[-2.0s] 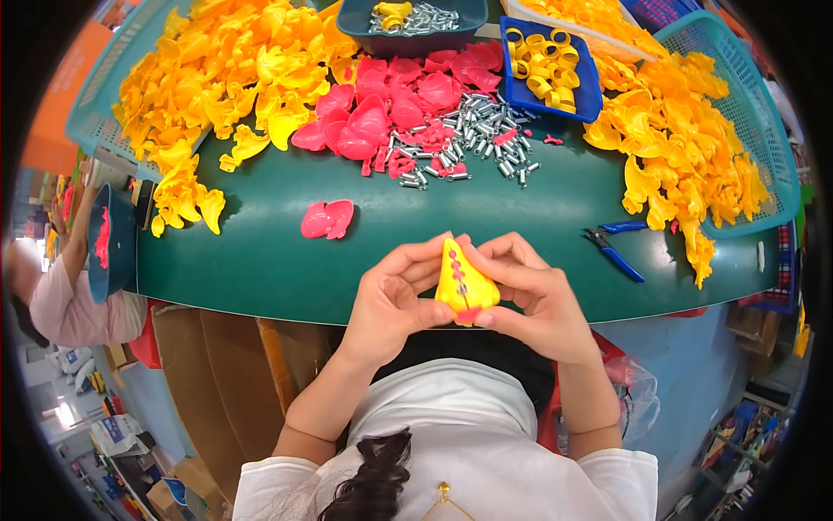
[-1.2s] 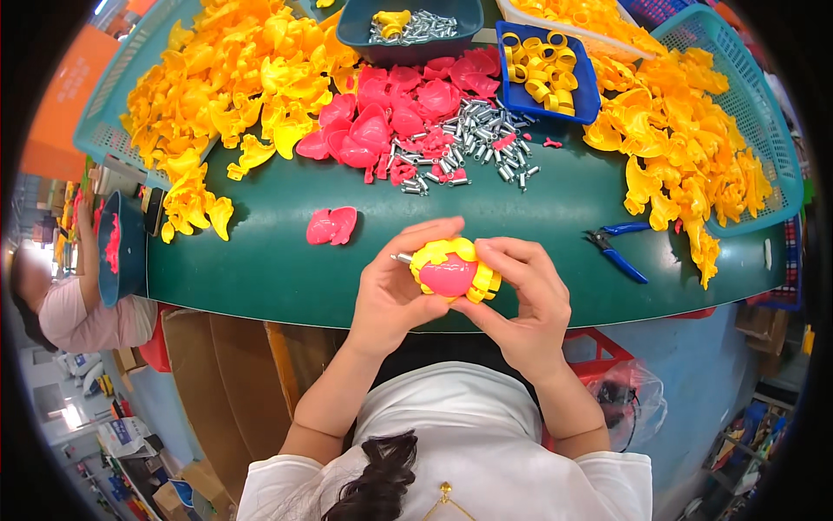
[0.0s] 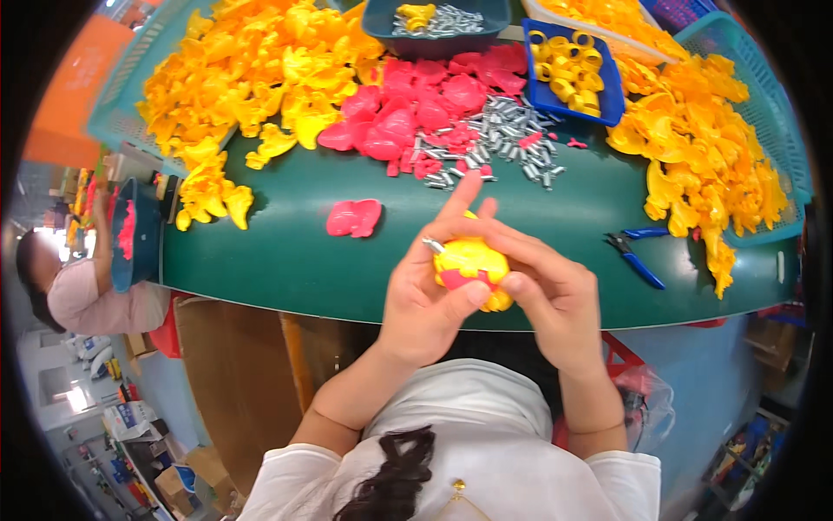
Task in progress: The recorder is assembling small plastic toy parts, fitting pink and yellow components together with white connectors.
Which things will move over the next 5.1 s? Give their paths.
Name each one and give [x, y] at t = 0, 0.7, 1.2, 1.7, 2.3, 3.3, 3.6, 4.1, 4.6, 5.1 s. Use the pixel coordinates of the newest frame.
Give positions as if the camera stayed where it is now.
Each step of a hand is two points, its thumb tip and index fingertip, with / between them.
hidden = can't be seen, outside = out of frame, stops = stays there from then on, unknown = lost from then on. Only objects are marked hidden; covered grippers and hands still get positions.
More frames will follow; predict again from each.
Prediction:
yellow toy shell with pink insert and metal pin: [462, 270] [481, 263] [462, 246] [471, 253] [476, 264] [487, 269] [483, 277] [492, 279] [501, 261] [471, 244]
yellow toy half shell: [479, 255] [499, 245] [562, 222] [534, 248] [500, 257] [495, 244] [489, 250] [494, 251] [500, 241] [481, 225]
left hand: [488, 291]/[477, 212] [488, 284]/[479, 211] [433, 241]/[459, 207] [461, 276]/[466, 217] [486, 302]/[478, 228] [460, 258]/[474, 218] [482, 313]/[465, 238] [483, 321]/[472, 255] [491, 289]/[485, 237] [475, 272]/[483, 212]
right hand: [508, 271]/[490, 237] [509, 274]/[501, 221] [596, 237]/[590, 205] [526, 283]/[546, 212] [489, 293]/[507, 235] [493, 299]/[519, 240] [488, 304]/[507, 248] [497, 314]/[513, 248] [537, 276]/[516, 235] [584, 140]/[586, 131]

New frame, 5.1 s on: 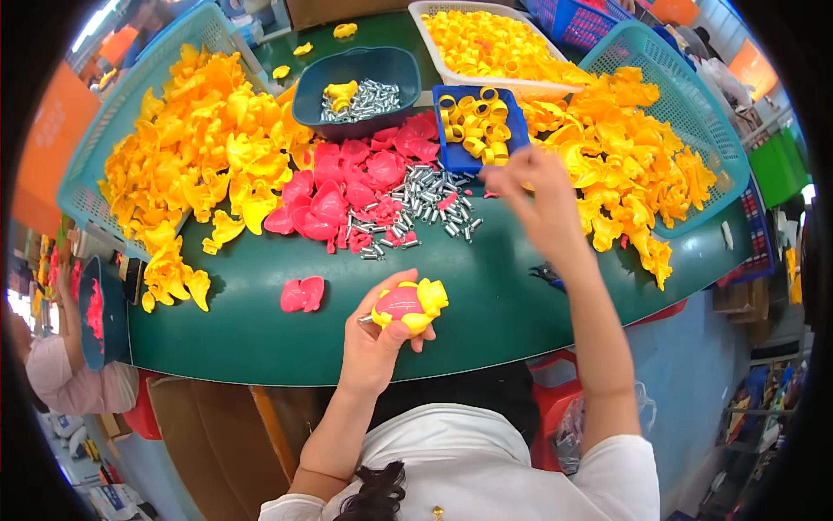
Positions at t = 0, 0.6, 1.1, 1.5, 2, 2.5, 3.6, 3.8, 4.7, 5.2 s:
yellow toy shell with pink insert and metal pin: [407, 305] [379, 276] [395, 303] [397, 325] [386, 347] [256, 431] hidden hidden hidden hidden
yellow toy half shell: [410, 288] [378, 254] [386, 283] [390, 308] [376, 336] hidden hidden hidden hidden hidden
yellow plastic ring: hidden [437, 235] [429, 302] [428, 320] [406, 338] hidden hidden hidden hidden hidden
pink curved plastic piece: [312, 293] [312, 293] [312, 293] [312, 293] [312, 293] [312, 294] hidden hidden hidden [468, 291]
yellow toy half shell: [198, 287] [198, 287] [198, 287] [198, 287] [198, 287] [198, 287] [411, 333] [425, 329] [357, 346] [431, 334]
left hand: [409, 329]/[413, 275] [355, 288]/[379, 249] [393, 325]/[401, 275] [384, 329]/[415, 303] [392, 362]/[378, 329] [235, 406]/[224, 398] [412, 346]/[422, 332] [417, 339]/[420, 331] [370, 359]/[375, 345] [436, 357]/[441, 341]
right hand: [493, 192]/[495, 183] [446, 255]/[437, 225] [433, 326]/[431, 292] [426, 348]/[434, 313] [406, 318]/[413, 337] [326, 317]/[322, 302] [462, 377]/[459, 368] [452, 373]/[450, 365] [344, 268]/[319, 261] [479, 286]/[477, 273]

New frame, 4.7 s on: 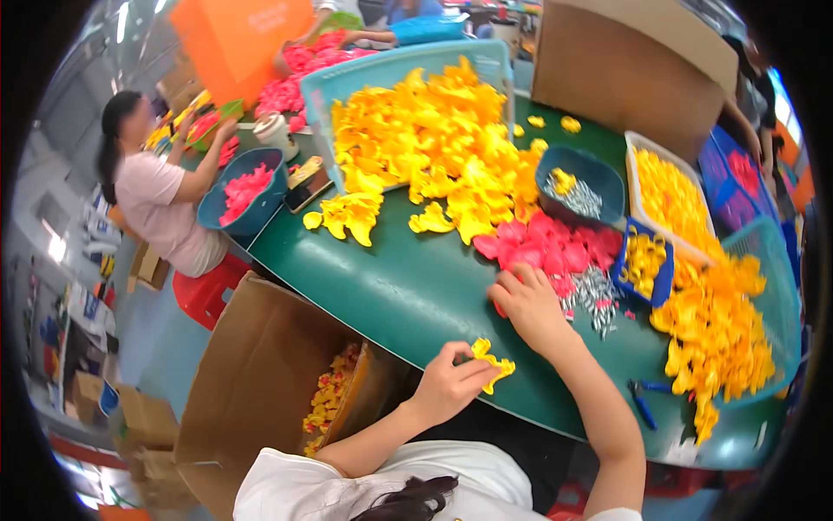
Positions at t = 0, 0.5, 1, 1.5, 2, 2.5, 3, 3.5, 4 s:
pink curved plastic piece: hidden [581, 367] [579, 374] [562, 364] [551, 374] [553, 378] [555, 371] stops
yellow toy half shell: [491, 363] [543, 382] [550, 379] [545, 373] [539, 376] [542, 379] stops
left hand: [482, 381]/[499, 372] [529, 407]/[543, 396] [523, 404]/[541, 391] [521, 403]/[538, 388] [527, 404]/[541, 394] [530, 404]/[540, 396] [533, 404]/[535, 397] [525, 407]/[539, 395] [527, 407]/[537, 395]
right hand: [507, 305]/[492, 289] [588, 371]/[593, 360] [572, 378]/[578, 366] [557, 372]/[554, 363] [558, 379]/[559, 370] [558, 391]/[559, 368] [552, 388]/[553, 369] [550, 392]/[552, 374] [547, 395]/[552, 374]

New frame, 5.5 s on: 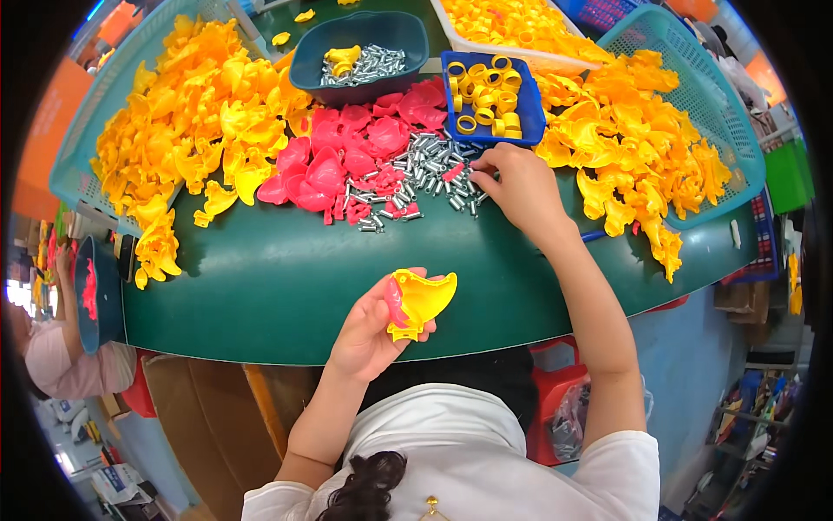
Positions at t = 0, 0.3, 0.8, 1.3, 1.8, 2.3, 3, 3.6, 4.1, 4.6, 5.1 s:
pink curved plastic piece: [394, 302] [390, 304] [395, 299] [404, 310] [405, 312] [407, 297] [411, 307] [404, 318] [419, 312] [420, 325] [422, 318]
yellow toy half shell: [422, 301] [418, 303] [419, 296] [426, 312] [427, 316] [429, 307] [428, 321] [421, 331] [434, 328] [432, 343] [447, 327]
small pink connector: [453, 172] [454, 171] [463, 199] [431, 285] [439, 294] [448, 294] [446, 309] [440, 323] [453, 318] [448, 332] [459, 309]
silver metal pin: hidden hidden hidden hidden hidden hidden [437, 291] [433, 303] [437, 306] [441, 308] [443, 286]
left hand: [376, 300]/[418, 270] [369, 300]/[416, 274] [374, 299]/[411, 271] [383, 304]/[427, 282] [382, 305]/[426, 287] [387, 286]/[431, 271] [396, 298]/[420, 286] [391, 311]/[415, 300] [404, 301]/[427, 295] [415, 315]/[434, 312] [406, 307]/[435, 297]
right hand: [479, 180]/[483, 171] [478, 180]/[479, 166] [466, 200]/[449, 200] [456, 292]/[448, 281] [462, 286]/[455, 279] [467, 175]/[472, 171] [441, 297]/[440, 290] [436, 314]/[435, 310] unknown

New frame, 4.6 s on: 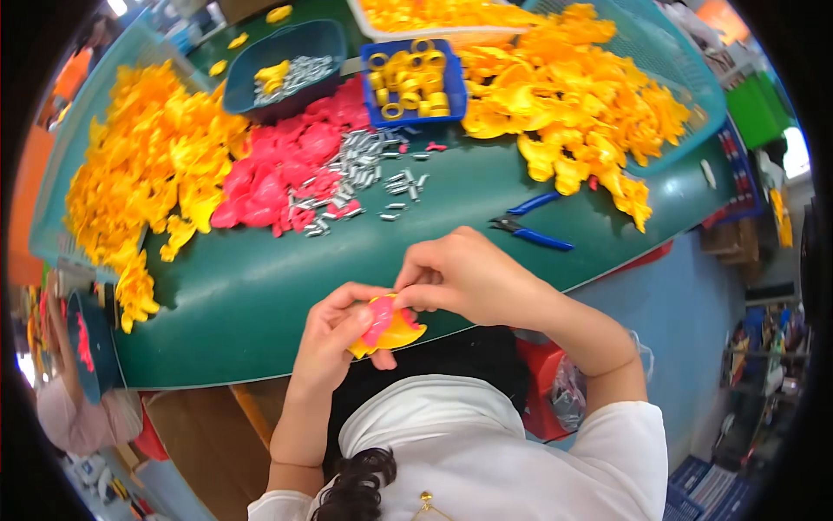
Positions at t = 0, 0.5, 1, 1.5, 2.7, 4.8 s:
pink curved plastic piece: [377, 317] [380, 309] [365, 317] [381, 333] [379, 332] [340, 280]
yellow toy half shell: [393, 332] [406, 314] [369, 293] [363, 310] [382, 351] [359, 298]
small pink connector: [409, 319] [418, 295] [361, 275] [369, 300] hidden hidden
silver metal pin: [394, 296] [396, 274] [340, 290] [366, 332] [334, 338] [317, 304]
yellow toy half shell: hidden hidden [438, 250] [396, 301] [375, 310] [351, 264]
left hand: [369, 307]/[391, 302] [361, 301]/[390, 287] [338, 316]/[363, 259] [380, 349]/[352, 265] [384, 368]/[359, 305] [336, 299]/[356, 252]
right hand: [401, 302]/[411, 290] [481, 207]/[486, 188] [445, 276]/[436, 231] [400, 343]/[390, 273] [395, 364]/[388, 304] [387, 267]/[370, 238]

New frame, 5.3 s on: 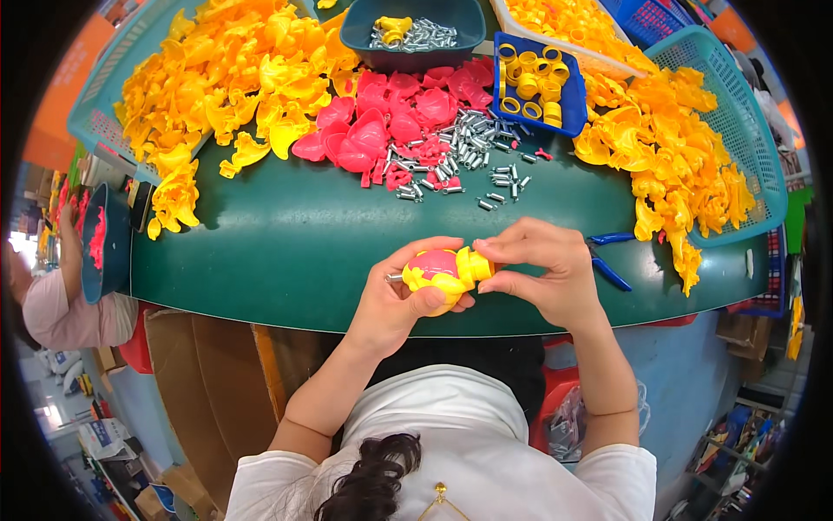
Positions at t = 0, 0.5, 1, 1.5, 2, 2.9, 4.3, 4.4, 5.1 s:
yellow toy half shell: [439, 285] [443, 295] [461, 288] [431, 255] [243, 375] hidden hidden hidden hidden
yellow toy half shell: hidden hidden hidden hidden hidden [405, 274] [435, 288] stops
left hand: [441, 294]/[456, 244] [407, 255]/[470, 270] [435, 246]/[483, 272] [402, 255]/[444, 253] [250, 389]/[236, 360] [398, 294]/[397, 283] [424, 314]/[433, 301] [421, 310]/[431, 298] [435, 315]/[439, 302]
right hand: [483, 292]/[478, 249] [474, 287]/[484, 250] [483, 259]/[501, 252] [424, 329]/[407, 317] [386, 165]/[380, 146] [402, 144]/[406, 121] [498, 266]/[493, 254] [500, 266]/[494, 252] [506, 278]/[506, 269]

